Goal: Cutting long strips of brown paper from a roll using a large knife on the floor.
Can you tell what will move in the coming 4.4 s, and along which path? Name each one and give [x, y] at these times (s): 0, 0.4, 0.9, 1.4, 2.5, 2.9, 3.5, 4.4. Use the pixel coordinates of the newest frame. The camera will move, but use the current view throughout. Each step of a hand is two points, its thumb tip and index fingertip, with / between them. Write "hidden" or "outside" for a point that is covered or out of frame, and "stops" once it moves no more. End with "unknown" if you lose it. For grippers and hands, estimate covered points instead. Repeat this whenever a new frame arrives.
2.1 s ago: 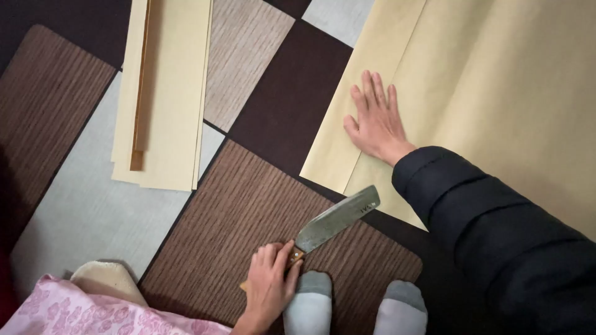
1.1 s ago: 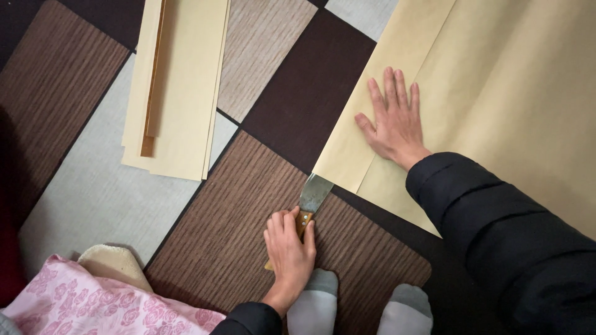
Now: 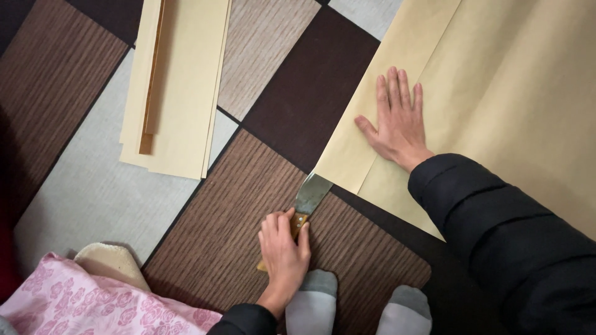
large knife with wooden handle: [306, 202] [304, 204] [303, 202] [303, 197] [308, 173] [312, 164] [326, 125] [326, 129]
large brown paper sheet: [503, 107] [503, 107] [503, 107] [508, 110] [514, 118] [516, 118] [521, 117] [539, 106]
left hand: [306, 226]/[293, 210] [302, 228]/[289, 213] [300, 225]/[287, 210] [300, 222]/[287, 206] [307, 199]/[295, 184] [309, 191]/[298, 175] [320, 153]/[310, 136] [350, 190]/[352, 165]
right hand: [360, 117]/[383, 75] [360, 119]/[383, 76] [360, 120]/[383, 78] [361, 123]/[384, 80] [355, 130]/[381, 89] [355, 136]/[379, 93] [354, 137]/[376, 94] [391, 44]/[399, 9]

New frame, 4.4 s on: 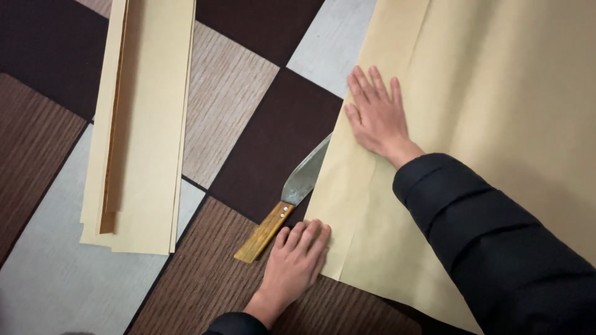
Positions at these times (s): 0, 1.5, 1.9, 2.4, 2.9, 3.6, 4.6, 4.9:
large knife with wooden handle: [296, 189] [303, 166] [307, 147] [314, 137] [324, 104] [339, 54] outside outside
left hand: [325, 249]/[325, 224] [297, 191]/[283, 175] [306, 175]/[291, 160] [310, 167]/[296, 151] [321, 135]/[307, 120] [334, 86]/[319, 69] [350, 24]/[337, 7] [356, 10]/outside
right hand: [349, 106]/[353, 74] [353, 102]/[375, 65] [350, 105]/[370, 68] [351, 103]/[374, 63] [352, 104]/[377, 62] [349, 100]/[374, 61] [342, 103]/[368, 64] [340, 104]/[366, 65]

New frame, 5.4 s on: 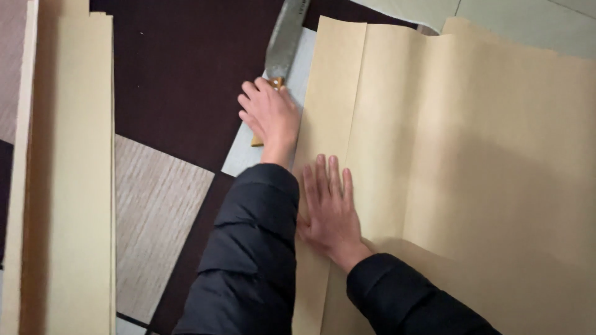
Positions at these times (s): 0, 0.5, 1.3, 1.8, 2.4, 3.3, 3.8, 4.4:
large knife with wooden handle: [278, 63] [232, 196] [220, 288] stops
long brown paper strip: [323, 177] [323, 177] [331, 194] [318, 218] [181, 261] [118, 233] [59, 290] [59, 290]
large brown paper sheet: [461, 195] [461, 195] [461, 195] [461, 195] [461, 195] [461, 195] [461, 195] [469, 287]
left hand: [285, 91]/[269, 89] [243, 216]/[222, 210] outside outside outside outside outside outside
right hand: [294, 212]/[307, 165] [318, 217]/[319, 199] outside/[331, 322] outside/[336, 301] outside/[177, 292] [159, 332]/[178, 293] [256, 318]/[257, 286] outside/[329, 316]

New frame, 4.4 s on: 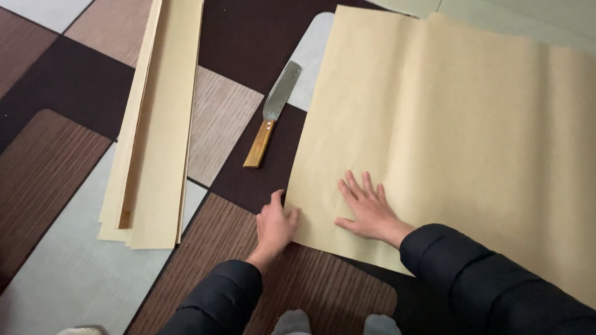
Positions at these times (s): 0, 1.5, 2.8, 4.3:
large brown paper sheet: [447, 154] [449, 140] [440, 148] [439, 152]
left hand: [297, 214]/[281, 192] [324, 207]/[324, 178] [314, 209]/[323, 180] [315, 211]/[324, 182]
right hand: [337, 221]/[341, 183] [339, 173]/[344, 176] [351, 164]/[361, 172] [352, 167]/[362, 174]

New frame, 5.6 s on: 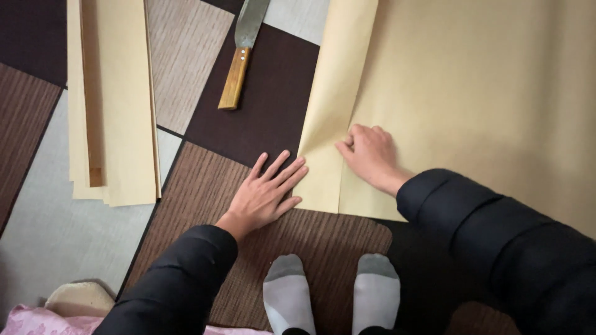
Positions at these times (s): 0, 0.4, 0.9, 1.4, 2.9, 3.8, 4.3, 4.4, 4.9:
large brown paper sheet: [456, 107] [451, 107] [451, 106] [452, 105] [447, 101] [442, 98] [444, 100] [445, 99] [449, 106]
left hand: [300, 200]/[307, 166] [299, 206]/[305, 174] [299, 207]/[308, 175] [298, 209]/[307, 176] [295, 190]/[299, 161] [292, 186]/[295, 159] [293, 189]/[294, 162] [294, 182]/[292, 162] [312, 115]/[313, 80]
right hand: [340, 146]/[353, 147] [302, 190]/[292, 165] [313, 143]/[302, 121] [318, 145]/[303, 124] [308, 157]/[293, 138] [304, 117]/[293, 92] [310, 43]/[305, 16] [309, 44]/[306, 18] [308, 64]/[301, 36]

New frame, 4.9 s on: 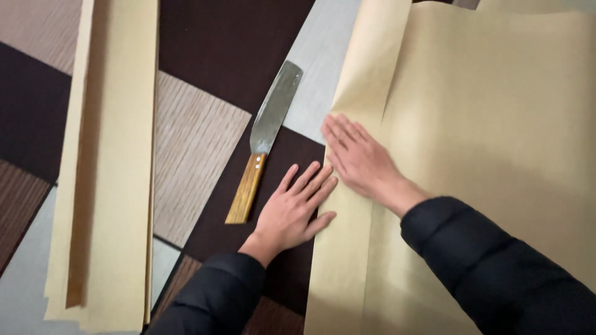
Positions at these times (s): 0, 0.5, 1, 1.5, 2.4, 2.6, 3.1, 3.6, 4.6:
large brown paper sheet: [466, 181] [462, 173] [460, 176] [457, 168] stops
left hand: [333, 215]/[335, 178] [334, 211]/[336, 173] [336, 214]/[337, 176] [336, 204]/[338, 167] [335, 208]/[336, 171] [336, 203]/[337, 166] [334, 210]/[337, 172] [324, 211]/[329, 172] [303, 266]/[309, 242]
right hand: [328, 155]/[321, 126] [340, 81]/[340, 53] [327, 109]/[336, 76] [333, 41]/[347, 10] [325, 83]/[341, 50] [331, 45]/[345, 12] [331, 71]/[341, 41] [317, 200]/[316, 163] [334, 232]/[330, 200]

